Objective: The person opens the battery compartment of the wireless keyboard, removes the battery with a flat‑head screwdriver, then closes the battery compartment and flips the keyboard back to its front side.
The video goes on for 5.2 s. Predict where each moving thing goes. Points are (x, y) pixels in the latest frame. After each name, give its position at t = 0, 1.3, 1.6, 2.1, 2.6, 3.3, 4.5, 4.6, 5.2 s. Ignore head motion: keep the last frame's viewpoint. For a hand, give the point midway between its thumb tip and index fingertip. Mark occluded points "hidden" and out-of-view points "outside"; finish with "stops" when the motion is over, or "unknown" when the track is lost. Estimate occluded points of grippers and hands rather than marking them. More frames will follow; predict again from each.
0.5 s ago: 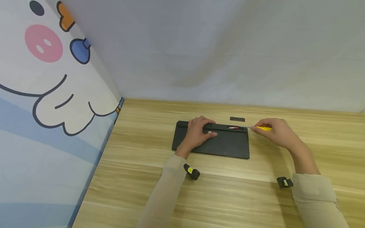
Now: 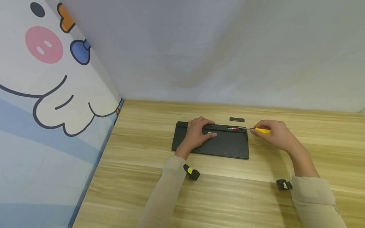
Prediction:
yellow-handled screwdriver: (257, 129) (272, 131) (275, 135) (276, 142) stops
right hand: (246, 130) (261, 130) (264, 134) (266, 139) (266, 138) (259, 129) (229, 128) (230, 128) (232, 127)

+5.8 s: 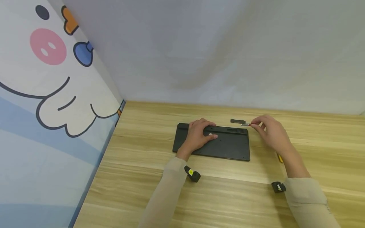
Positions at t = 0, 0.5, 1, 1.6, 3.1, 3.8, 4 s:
small red and silver battery: (246, 125) (257, 121) (261, 121) (263, 122) (264, 122) hidden hidden
right hand: (245, 125) (254, 122) (259, 121) (260, 121) (258, 120) (240, 121) (237, 121)

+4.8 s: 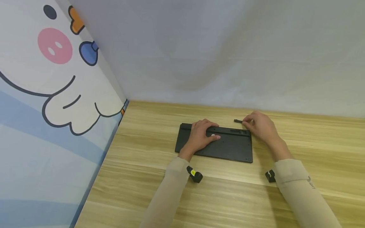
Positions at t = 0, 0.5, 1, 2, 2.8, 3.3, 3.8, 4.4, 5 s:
black battery compartment cover: (240, 122) (241, 121) (242, 123) (238, 130) (237, 132) stops
right hand: (237, 122) (238, 122) (239, 124) (237, 128) (235, 130) (235, 131) (235, 132) stops

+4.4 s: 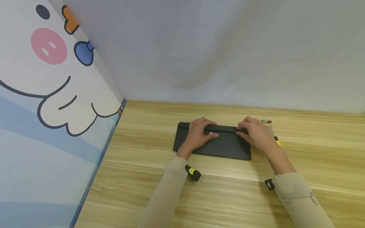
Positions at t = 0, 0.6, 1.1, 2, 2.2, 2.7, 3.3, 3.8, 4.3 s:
black wireless keyboard: (212, 141) (212, 141) (212, 141) (212, 141) (212, 141) (212, 142) (213, 140) (215, 136) (218, 133)
left hand: (213, 129) (214, 128) (223, 131) (244, 141) (243, 142) (243, 144) (244, 139) (246, 131) (245, 124)
right hand: (232, 132) (235, 131) (250, 136) (270, 147) stops

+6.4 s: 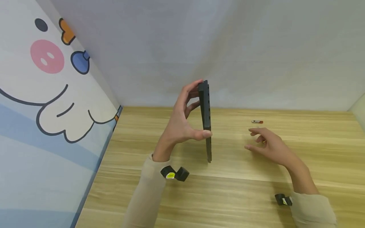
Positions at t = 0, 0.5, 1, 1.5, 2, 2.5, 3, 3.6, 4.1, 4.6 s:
black wireless keyboard: (206, 124) (212, 124) (217, 123) (216, 125) (218, 125) (216, 124) (209, 123) (205, 126) (203, 127) (201, 130)
left hand: (203, 104) (207, 104) (213, 103) (212, 104) (210, 104) (201, 106) (184, 109) (170, 118) (166, 121) (164, 127)
right hand: (241, 137) (217, 143) (210, 146) (211, 147) (219, 145) (223, 142) (227, 138) (231, 137) (233, 134) (231, 133)

